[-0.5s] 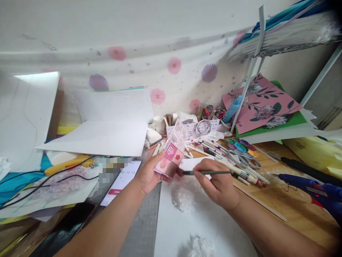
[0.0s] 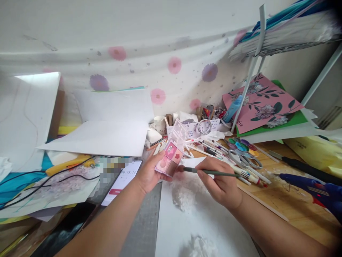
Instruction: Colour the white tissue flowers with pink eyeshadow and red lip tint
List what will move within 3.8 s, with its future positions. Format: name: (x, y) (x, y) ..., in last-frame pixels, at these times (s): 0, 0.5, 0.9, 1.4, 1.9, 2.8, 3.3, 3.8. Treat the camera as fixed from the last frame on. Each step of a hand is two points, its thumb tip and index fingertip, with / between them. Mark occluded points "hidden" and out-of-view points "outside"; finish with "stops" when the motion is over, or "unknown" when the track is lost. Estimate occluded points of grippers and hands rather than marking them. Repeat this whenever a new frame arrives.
pink eyeshadow palette with clear lid: (173, 154) (173, 158) (174, 159) (174, 158) (167, 151) stops
green-handled makeup brush: (206, 172) (218, 173) (214, 177) (212, 171) (204, 162) (196, 167) (201, 170) (198, 168)
left hand: (167, 150)/(172, 145) (168, 153)/(176, 151) (169, 153)/(175, 149) (170, 155)/(176, 149) (163, 149)/(170, 150) (163, 150)/(168, 150) stops
right hand: (200, 171)/(197, 176) (203, 171)/(196, 169) (201, 172)/(195, 173) (200, 168)/(196, 171) (195, 163)/(192, 168) (195, 165)/(194, 171) (191, 168)/(189, 174) (195, 166)/(193, 174)

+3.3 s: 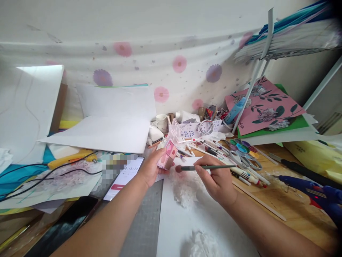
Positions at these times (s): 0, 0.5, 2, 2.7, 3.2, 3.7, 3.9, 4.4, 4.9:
pink eyeshadow palette with clear lid: (169, 151) (169, 150) (178, 159) (179, 157) (178, 156) (173, 151) (171, 150) (172, 152) (176, 155)
green-handled makeup brush: (205, 168) (202, 166) (215, 169) (219, 174) (219, 172) (209, 161) (206, 163) (206, 163) (215, 168)
left hand: (167, 147)/(170, 146) (167, 148)/(170, 146) (173, 153)/(183, 156) (176, 153)/(185, 159) (175, 152)/(181, 151) (170, 149)/(176, 148) (168, 147)/(174, 147) (169, 149)/(173, 146) (173, 152)/(180, 151)
right hand: (195, 166)/(192, 172) (198, 164)/(197, 172) (207, 169)/(201, 170) (206, 171)/(202, 174) (206, 169)/(202, 169) (201, 161)/(199, 165) (198, 163)/(196, 167) (200, 164)/(198, 170) (204, 166)/(200, 169)

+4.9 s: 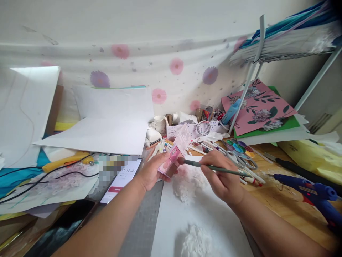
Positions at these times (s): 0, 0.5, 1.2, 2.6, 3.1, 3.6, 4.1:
pink eyeshadow palette with clear lid: (174, 156) (175, 157) (174, 158) (169, 153) (170, 153) (169, 152) (167, 147)
green-handled makeup brush: (212, 168) (217, 167) (214, 171) (205, 160) (199, 164) (198, 161) (206, 148)
left hand: (171, 152)/(178, 152) (173, 153)/(178, 152) (171, 153)/(178, 151) (167, 150)/(170, 145) (167, 150)/(170, 146) (167, 149)/(169, 145) (163, 148)/(169, 148)
right hand: (201, 166)/(198, 169) (204, 164)/(201, 167) (202, 167)/(198, 167) (198, 161)/(196, 166) (194, 163)/(194, 169) (193, 161)/(192, 167) (205, 146)/(202, 152)

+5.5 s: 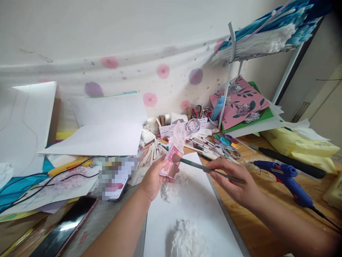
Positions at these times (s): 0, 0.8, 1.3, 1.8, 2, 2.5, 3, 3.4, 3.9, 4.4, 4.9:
pink eyeshadow palette with clear lid: (173, 158) (180, 162) (180, 163) (179, 161) stops
green-handled makeup brush: (207, 169) (220, 178) (219, 181) (211, 181) (215, 180) (215, 184) (216, 183) (211, 183) (215, 175) (212, 179) (210, 183)
left hand: (168, 159)/(176, 157) (177, 160)/(185, 162) (178, 162)/(185, 163) (176, 160)/(184, 164) stops
right hand: (213, 172)/(209, 171) (224, 181)/(217, 180) (224, 186)/(215, 185) (216, 186)/(210, 188) (218, 185)/(212, 185) (219, 186)/(212, 187) (220, 187)/(212, 187) (218, 188)/(211, 190) (223, 183)/(214, 183) (218, 183)/(212, 185) (217, 186)/(210, 188)

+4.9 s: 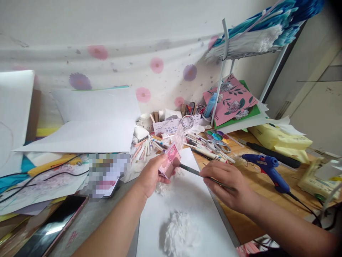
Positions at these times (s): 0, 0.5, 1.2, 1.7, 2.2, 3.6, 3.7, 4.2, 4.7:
pink eyeshadow palette with clear lid: (172, 156) (172, 156) (172, 156) (172, 156) (172, 157) (134, 165) stops
green-handled makeup brush: (202, 175) (206, 176) (203, 178) (202, 176) (204, 172) (177, 154) (178, 157) (178, 154) (163, 153)
left hand: (168, 154)/(177, 158) (169, 155)/(178, 158) (168, 155)/(177, 159) (169, 155)/(177, 160) (169, 155)/(177, 160) (130, 171)/(138, 161) (130, 170)/(137, 160) (133, 168)/(138, 159) (132, 167)/(136, 159)
right hand: (209, 178)/(202, 180) (211, 176)/(205, 178) (208, 182)/(201, 182) (209, 180)/(201, 181) (208, 173)/(201, 175) (172, 144)/(178, 153) (171, 146)/(178, 155) (172, 145)/(179, 154) (160, 146)/(166, 156)

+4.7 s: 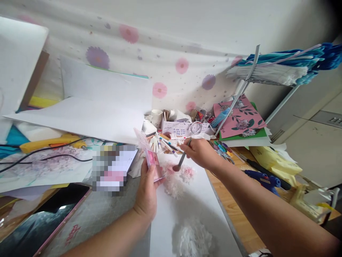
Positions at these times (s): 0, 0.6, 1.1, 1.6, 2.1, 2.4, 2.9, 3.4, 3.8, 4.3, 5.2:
pink eyeshadow palette with clear lid: (151, 160) (151, 158) (151, 158) (151, 160) (149, 159) (149, 159) (160, 156) (170, 157) (192, 159) (192, 159) (189, 162)
green-handled makeup brush: (183, 154) (195, 150) (195, 157) (191, 153) (180, 155) (179, 157) (228, 170) (229, 165) (235, 164) (231, 168) (234, 179)
left hand: (151, 163)/(151, 154) (151, 163)/(152, 153) (151, 163)/(153, 154) (150, 163)/(150, 154) (150, 162)/(148, 153) (151, 163)/(150, 154) (157, 162)/(160, 154) (164, 159)/(166, 153) (190, 153)/(193, 159) (193, 157)/(192, 160) (189, 157)/(192, 162)
right hand: (180, 146)/(186, 157) (191, 142)/(196, 152) (191, 147)/(197, 157) (189, 142)/(191, 155) (174, 146)/(177, 155) (173, 147)/(178, 157) (235, 162)/(231, 171) (231, 163)/(227, 168) (242, 168)/(233, 166) (238, 172)/(232, 172) (238, 184)/(233, 182)

